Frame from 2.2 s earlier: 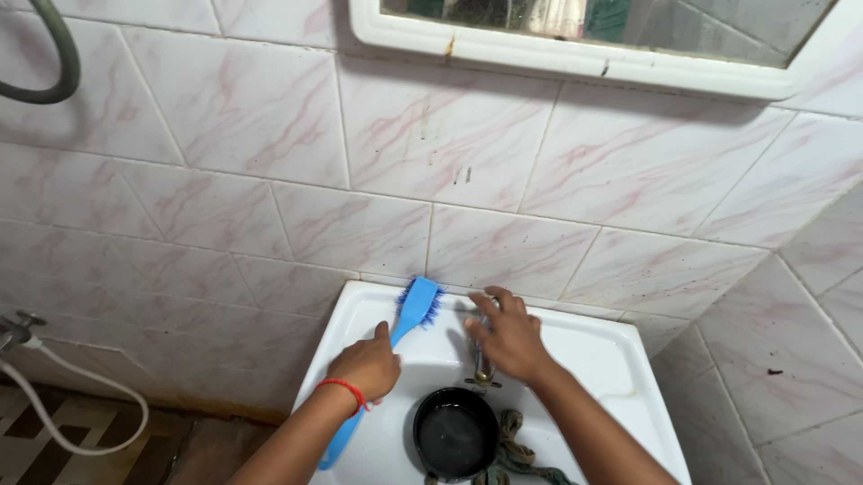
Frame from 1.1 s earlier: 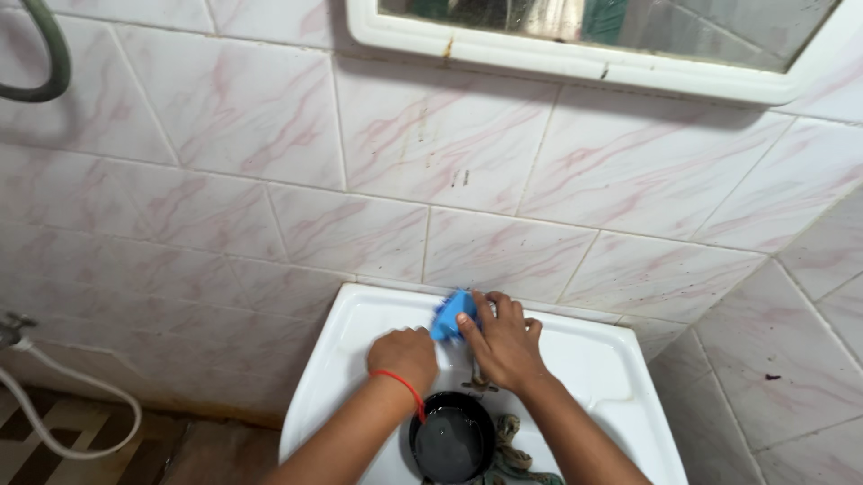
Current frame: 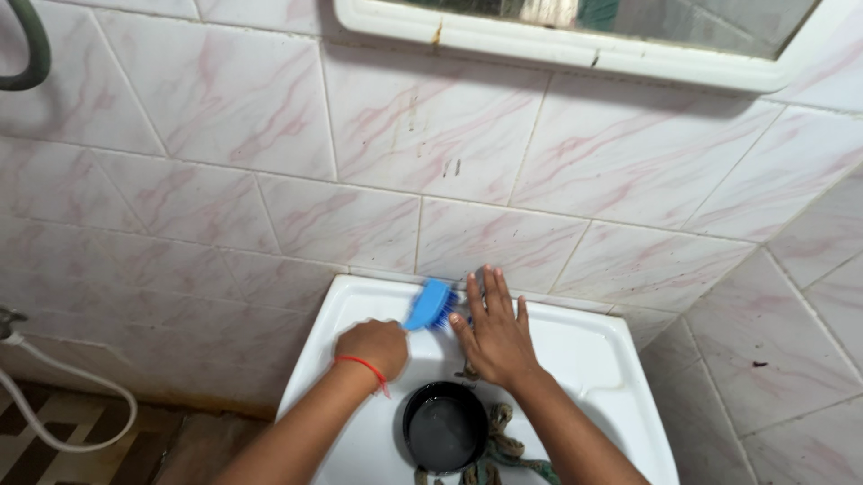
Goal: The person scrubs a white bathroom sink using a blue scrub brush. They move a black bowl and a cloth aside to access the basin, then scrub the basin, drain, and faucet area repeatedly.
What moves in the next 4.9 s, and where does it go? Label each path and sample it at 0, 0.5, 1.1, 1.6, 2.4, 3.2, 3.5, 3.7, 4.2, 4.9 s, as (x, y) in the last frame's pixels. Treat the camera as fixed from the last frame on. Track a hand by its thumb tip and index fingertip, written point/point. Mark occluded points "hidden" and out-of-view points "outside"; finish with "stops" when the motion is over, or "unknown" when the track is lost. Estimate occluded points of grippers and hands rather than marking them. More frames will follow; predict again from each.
blue scrub brush: (401, 333) (410, 346) (382, 341) (406, 357) (408, 330) (414, 374) (403, 397) (401, 390) (382, 424) outside
left hand: (398, 340)/(392, 347) (403, 356)/(401, 359) (382, 342)/(376, 347) (378, 321)/(396, 352) (309, 306)/(313, 293) (295, 294)/(338, 296) (299, 292)/(339, 294) (302, 293)/(341, 294) (302, 298)/(335, 301) (325, 324)/(332, 310)
right hand: (451, 319)/(473, 277) (449, 319)/(470, 278) (435, 334)/(472, 292) (394, 346)/(403, 342) (408, 338)/(412, 341) (408, 400)/(397, 376) (401, 414)/(388, 389) (402, 412)/(381, 386) (391, 412)/(370, 396) outside

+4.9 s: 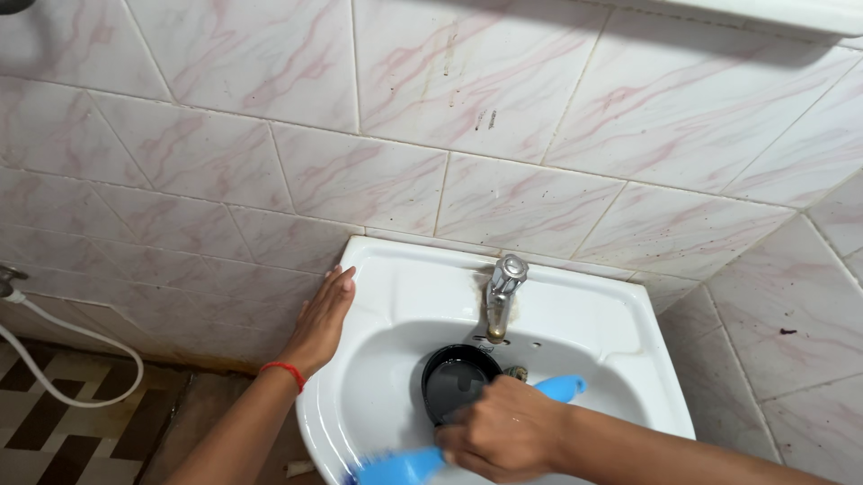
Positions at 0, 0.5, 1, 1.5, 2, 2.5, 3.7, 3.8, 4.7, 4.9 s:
blue scrub brush: (465, 445) (416, 428) (409, 414) (397, 386) (423, 402) (414, 405) (409, 397) (406, 399) (410, 406) (455, 454)
left hand: (346, 283)/(349, 270) (320, 271)/(353, 279) (320, 267)/(353, 279) (326, 266)/(352, 278) (311, 254)/(355, 274) (342, 268)/(359, 276) (365, 294)/(357, 267) (363, 294)/(356, 269) (379, 307)/(369, 279) (396, 317)/(379, 295)
right hand: (454, 458)/(462, 449) (411, 438)/(428, 429) (407, 425)/(415, 423) (386, 412)/(399, 407) (407, 407)/(425, 407) (399, 417)/(418, 421) (390, 371)/(375, 400) (400, 365)/(379, 388) (403, 378)/(389, 413) (436, 457)/(450, 480)

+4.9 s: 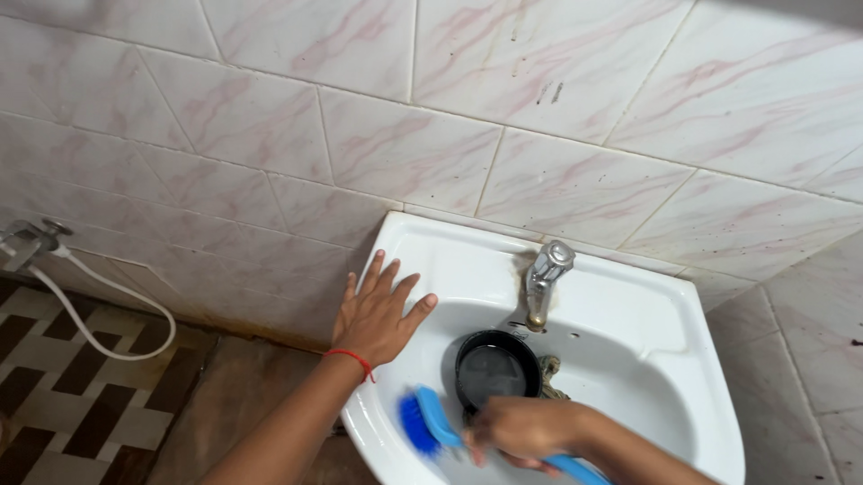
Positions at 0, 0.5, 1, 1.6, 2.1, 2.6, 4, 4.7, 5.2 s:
blue scrub brush: (488, 445) (492, 431) (486, 423) (585, 457) (639, 451) (597, 457) (444, 374) (460, 434) (489, 404)
left hand: (432, 303)/(412, 278) (437, 310)/(411, 277) (427, 302)/(412, 278) (440, 316)/(414, 277) (437, 317)/(413, 279) (439, 319)/(413, 278) (418, 289)/(415, 288) (434, 318)/(415, 293) (432, 317)/(416, 291)
right hand: (470, 446)/(482, 470) (451, 417)/(489, 438) (463, 408)/(474, 419) (569, 478)/(555, 474) outside outside (424, 394)/(424, 384) (434, 449)/(440, 441) outside/(451, 484)

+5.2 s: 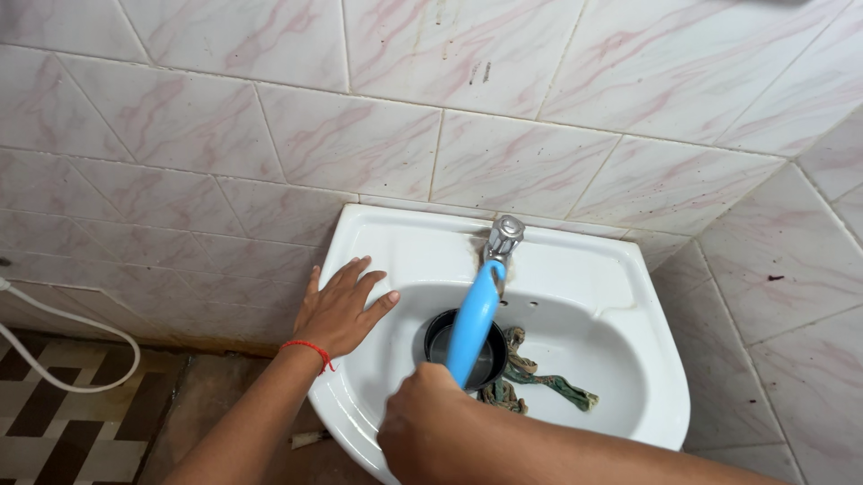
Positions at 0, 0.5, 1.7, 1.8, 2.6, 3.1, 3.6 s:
blue scrub brush: (456, 370) (496, 405) (435, 415) (495, 416) (537, 426) (543, 427) (550, 422)
left hand: (397, 297)/(382, 277) (397, 296)/(382, 275) (409, 326)/(401, 280) stops
right hand: (425, 465)/(426, 450) (475, 460)/(479, 449) (418, 426)/(430, 425) (484, 440)/(512, 434) (516, 448)/(540, 443) (529, 447)/(541, 444) (522, 441)/(547, 432)

